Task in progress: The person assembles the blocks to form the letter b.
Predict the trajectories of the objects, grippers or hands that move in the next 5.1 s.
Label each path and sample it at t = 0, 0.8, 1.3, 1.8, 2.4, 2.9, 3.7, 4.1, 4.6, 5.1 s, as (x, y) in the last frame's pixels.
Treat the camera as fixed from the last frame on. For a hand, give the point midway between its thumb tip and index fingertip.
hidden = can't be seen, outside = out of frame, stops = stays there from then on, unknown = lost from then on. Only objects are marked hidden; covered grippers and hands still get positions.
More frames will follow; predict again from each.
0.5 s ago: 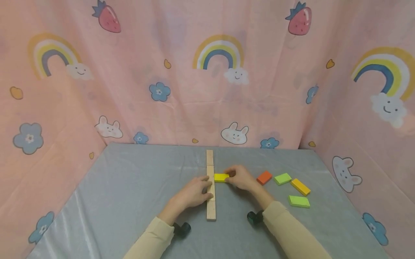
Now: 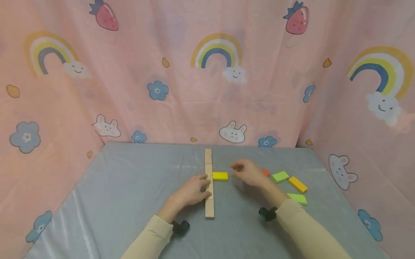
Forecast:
red-orange block: (266, 173) (262, 176) (261, 176) (261, 175) (258, 174) (253, 176) (238, 178) stops
right hand: (237, 169) (264, 167) (268, 172) (264, 174) (261, 174) (256, 174) (241, 178) stops

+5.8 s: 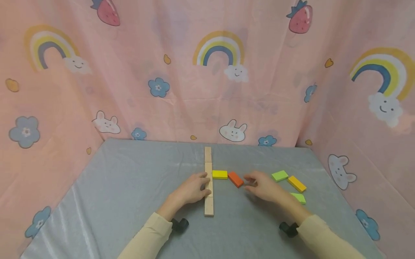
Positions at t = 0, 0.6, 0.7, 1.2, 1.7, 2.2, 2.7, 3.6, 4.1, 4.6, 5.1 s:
light green block: (299, 198) (296, 197) (296, 197) (294, 196) (295, 199) (293, 201) (287, 200) (261, 193) (249, 193) (246, 194) (245, 194)
right hand: (249, 182) (272, 194) (278, 194) (296, 195) (300, 200) (296, 201) (289, 199) (264, 192) (252, 192) (249, 194) (249, 194)

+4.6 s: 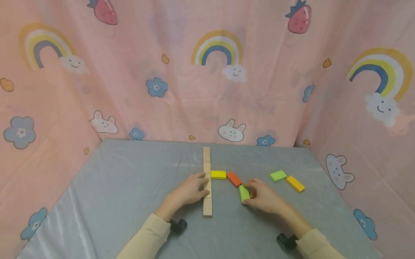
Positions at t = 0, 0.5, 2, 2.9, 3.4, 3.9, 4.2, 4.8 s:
right hand: (248, 194) (247, 194) (272, 188) (294, 179) (298, 180) (295, 183) (295, 185) (294, 191)

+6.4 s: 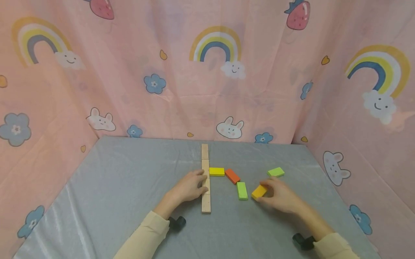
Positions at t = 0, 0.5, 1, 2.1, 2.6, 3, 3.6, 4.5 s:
yellow-orange block: (259, 192) (249, 195) (239, 201) (236, 206) stops
right hand: (263, 190) (252, 194) (243, 200) (240, 206) (240, 208) (240, 208) (246, 200) (271, 176)

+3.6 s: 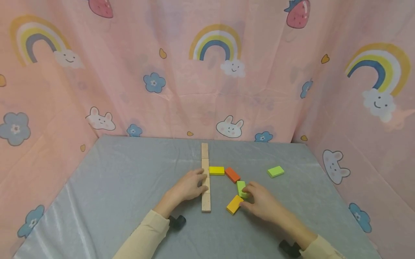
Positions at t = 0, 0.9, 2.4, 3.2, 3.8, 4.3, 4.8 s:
light green block: (276, 171) hidden (274, 172) (271, 172) (263, 175) (253, 177) (243, 181)
right hand: (246, 198) (271, 174) (280, 171) (279, 173) (270, 175) (262, 176) (251, 181)

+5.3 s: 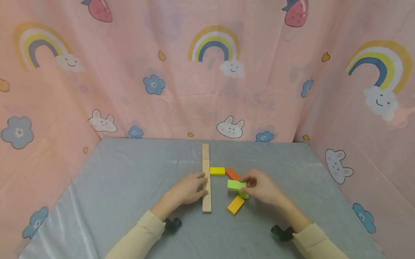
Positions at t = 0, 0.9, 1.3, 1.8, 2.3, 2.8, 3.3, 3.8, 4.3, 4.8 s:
light green block: (237, 186) (225, 198) (221, 204) (220, 205) stops
left hand: (214, 185) (215, 193) stops
right hand: (245, 185) (233, 198) (229, 203) (229, 205) (228, 206) stops

